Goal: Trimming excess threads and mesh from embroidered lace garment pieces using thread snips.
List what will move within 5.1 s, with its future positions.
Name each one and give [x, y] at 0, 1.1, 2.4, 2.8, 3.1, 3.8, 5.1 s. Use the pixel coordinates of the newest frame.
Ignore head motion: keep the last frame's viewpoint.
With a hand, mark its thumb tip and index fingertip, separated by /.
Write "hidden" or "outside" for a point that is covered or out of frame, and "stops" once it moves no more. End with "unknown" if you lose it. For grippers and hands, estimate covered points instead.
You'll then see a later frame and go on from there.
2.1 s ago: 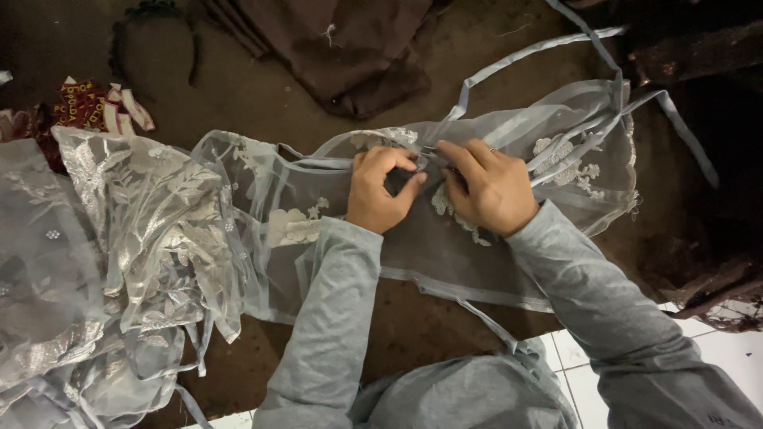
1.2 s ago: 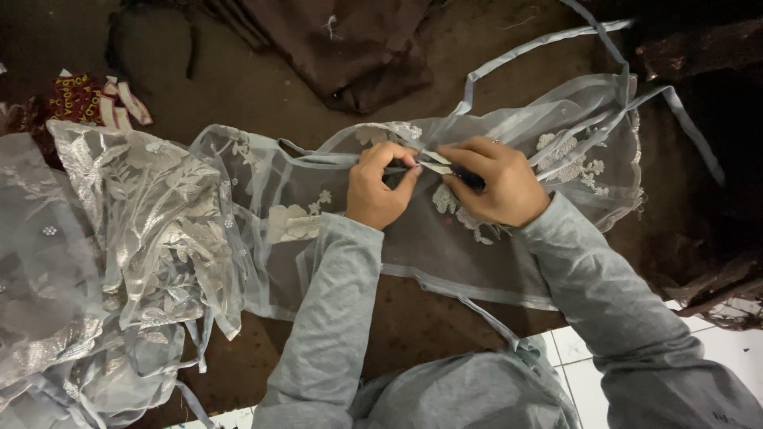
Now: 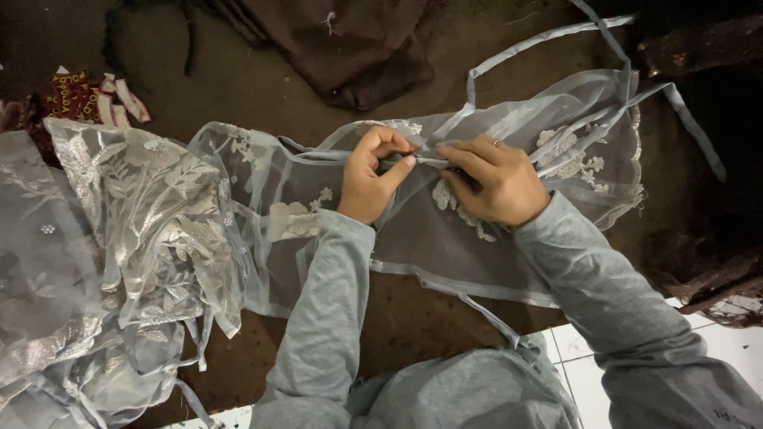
left hand: [414, 158]/[405, 146] [419, 156]/[413, 136] [427, 161]/[419, 132] stops

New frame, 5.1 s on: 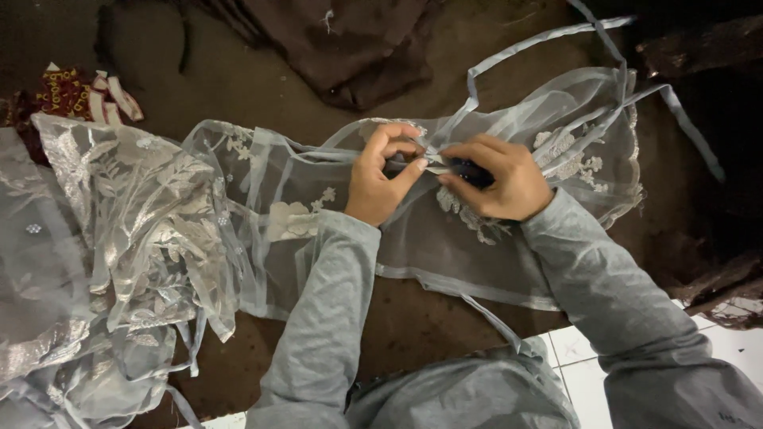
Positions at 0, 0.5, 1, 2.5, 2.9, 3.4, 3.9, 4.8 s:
thread snips with dark handle: [455, 167] [459, 168] [460, 168] [498, 146] [496, 157] [471, 186] [467, 163] [457, 191]
left hand: [425, 161]/[418, 132] [426, 161]/[418, 132] [426, 159]/[418, 130] [425, 170]/[424, 140] [424, 167]/[435, 153] [423, 160]/[424, 150] stops
right hand: [443, 178]/[443, 157] [444, 174]/[442, 158] [444, 173]/[443, 158] [470, 148]/[472, 118] [465, 161]/[464, 141] [456, 188]/[447, 170] [458, 174]/[448, 138] [461, 186]/[438, 172]

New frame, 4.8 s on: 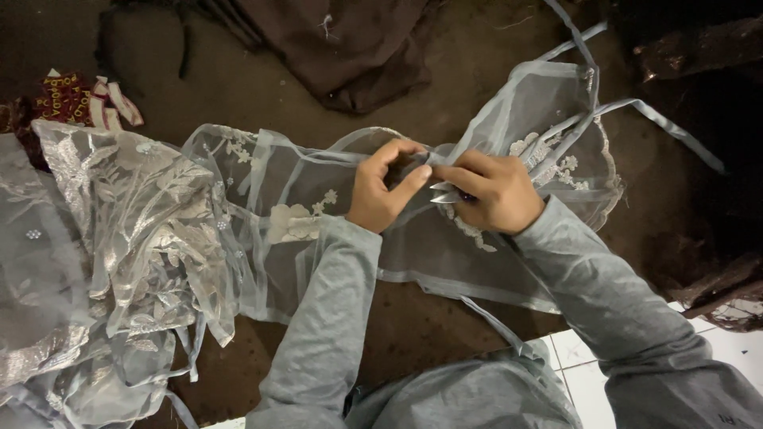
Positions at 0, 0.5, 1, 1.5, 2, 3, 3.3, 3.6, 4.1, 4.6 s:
thread snips with dark handle: [455, 194] [477, 173] [489, 171] [501, 169] [458, 175] [460, 177] [459, 177] [458, 176] [469, 184] [674, 205]
sheer grey embroidered lace garment with ties: [410, 226] [412, 227] [410, 219] [410, 218] [410, 219] [410, 220] [410, 222] [409, 222] [411, 237] [386, 224]
left hand: [427, 163]/[427, 151] [437, 169]/[434, 160] [415, 155]/[421, 151] [407, 153]/[414, 151] [412, 153]/[419, 149] [413, 157]/[420, 155] [415, 158]/[423, 156] [417, 158]/[423, 157] [427, 176]/[432, 159] [360, 190]/[337, 146]
right hand: [459, 189]/[436, 175] [436, 167]/[435, 156] [480, 150]/[458, 115] [468, 167]/[474, 124] [438, 180]/[446, 160] [434, 183]/[449, 159] [433, 179]/[448, 163] [432, 179]/[446, 162] [442, 193]/[439, 166] [634, 190]/[657, 168]

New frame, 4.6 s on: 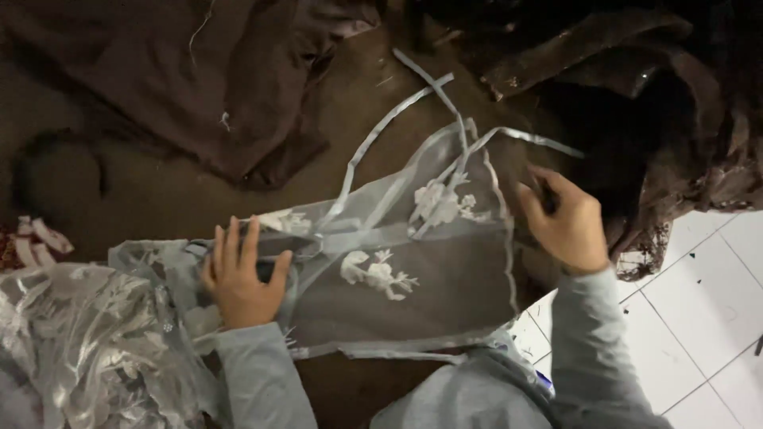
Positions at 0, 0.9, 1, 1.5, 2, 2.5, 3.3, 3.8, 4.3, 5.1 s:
thread snips with dark handle: [545, 194] [359, 182] [369, 183] [385, 164] [378, 170] [382, 177] [376, 205] stops
sheer grey embroidered lace garment with ties: [322, 274] [233, 294] [232, 288] [242, 280] [244, 274] stops
left hand: [290, 250]/[257, 218] [348, 228]/[318, 181] [358, 222]/[333, 173] [378, 221]/[345, 202] [349, 201]/[345, 199] [333, 201]/[338, 198] [344, 201]/[349, 200] stops
right hand: [512, 190]/[524, 167] [338, 208]/[337, 197] [343, 205]/[340, 193] [355, 183]/[355, 171] [348, 184]/[347, 175] [374, 158]/[353, 151] [366, 211]/[360, 192] [367, 210]/[362, 191] [364, 208]/[360, 195] [368, 214]/[363, 199]

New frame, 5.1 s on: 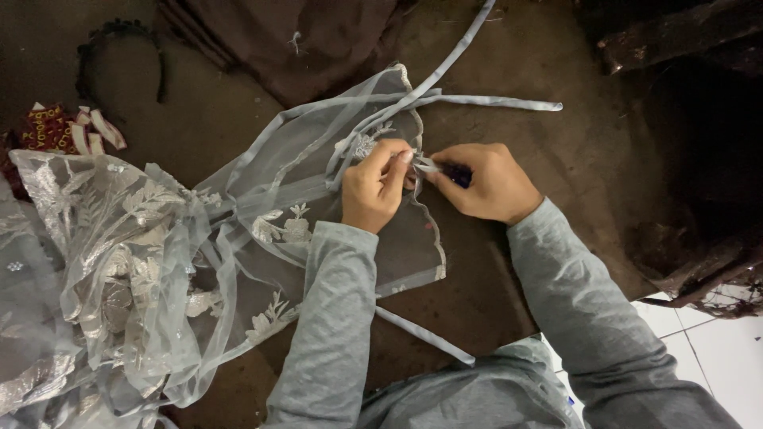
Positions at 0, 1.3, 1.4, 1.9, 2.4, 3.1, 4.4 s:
thread snips with dark handle: [446, 172] [456, 160] [471, 143] [469, 139] [477, 135] [443, 179] [440, 202]
left hand: [408, 152]/[417, 154] [400, 152]/[408, 154] [391, 163]/[400, 164] [254, 416]/[253, 407] [435, 276]/[430, 263] [403, 192]/[404, 184] [390, 195]/[395, 191]
right hand: [432, 176]/[430, 158] [441, 160]/[438, 151] [453, 146]/[452, 135] [454, 138]/[456, 129] [460, 131]/[458, 126] [414, 189]/[412, 187] [408, 208]/[410, 211]

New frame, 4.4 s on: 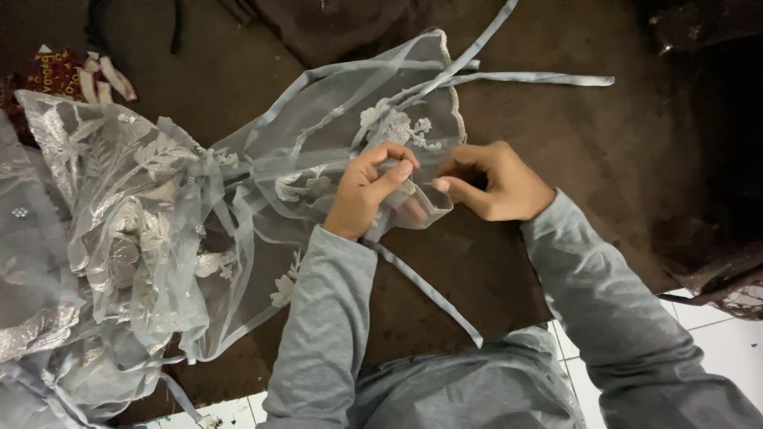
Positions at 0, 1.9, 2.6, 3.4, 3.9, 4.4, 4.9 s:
thread snips with dark handle: [470, 178] [516, 131] [502, 160] [517, 183] [559, 175] [548, 90] [507, 57]
sheer grey embroidered lace garment with ties: [298, 181] [293, 191] [302, 243] [321, 231] [322, 239] [335, 234] [313, 217]
right hand: [435, 182]/[436, 185] [468, 162]/[466, 148] [507, 168]/[485, 136] [510, 188]/[506, 153] [554, 180]/[542, 148] [541, 108]/[545, 52] [495, 77]/[507, 44]

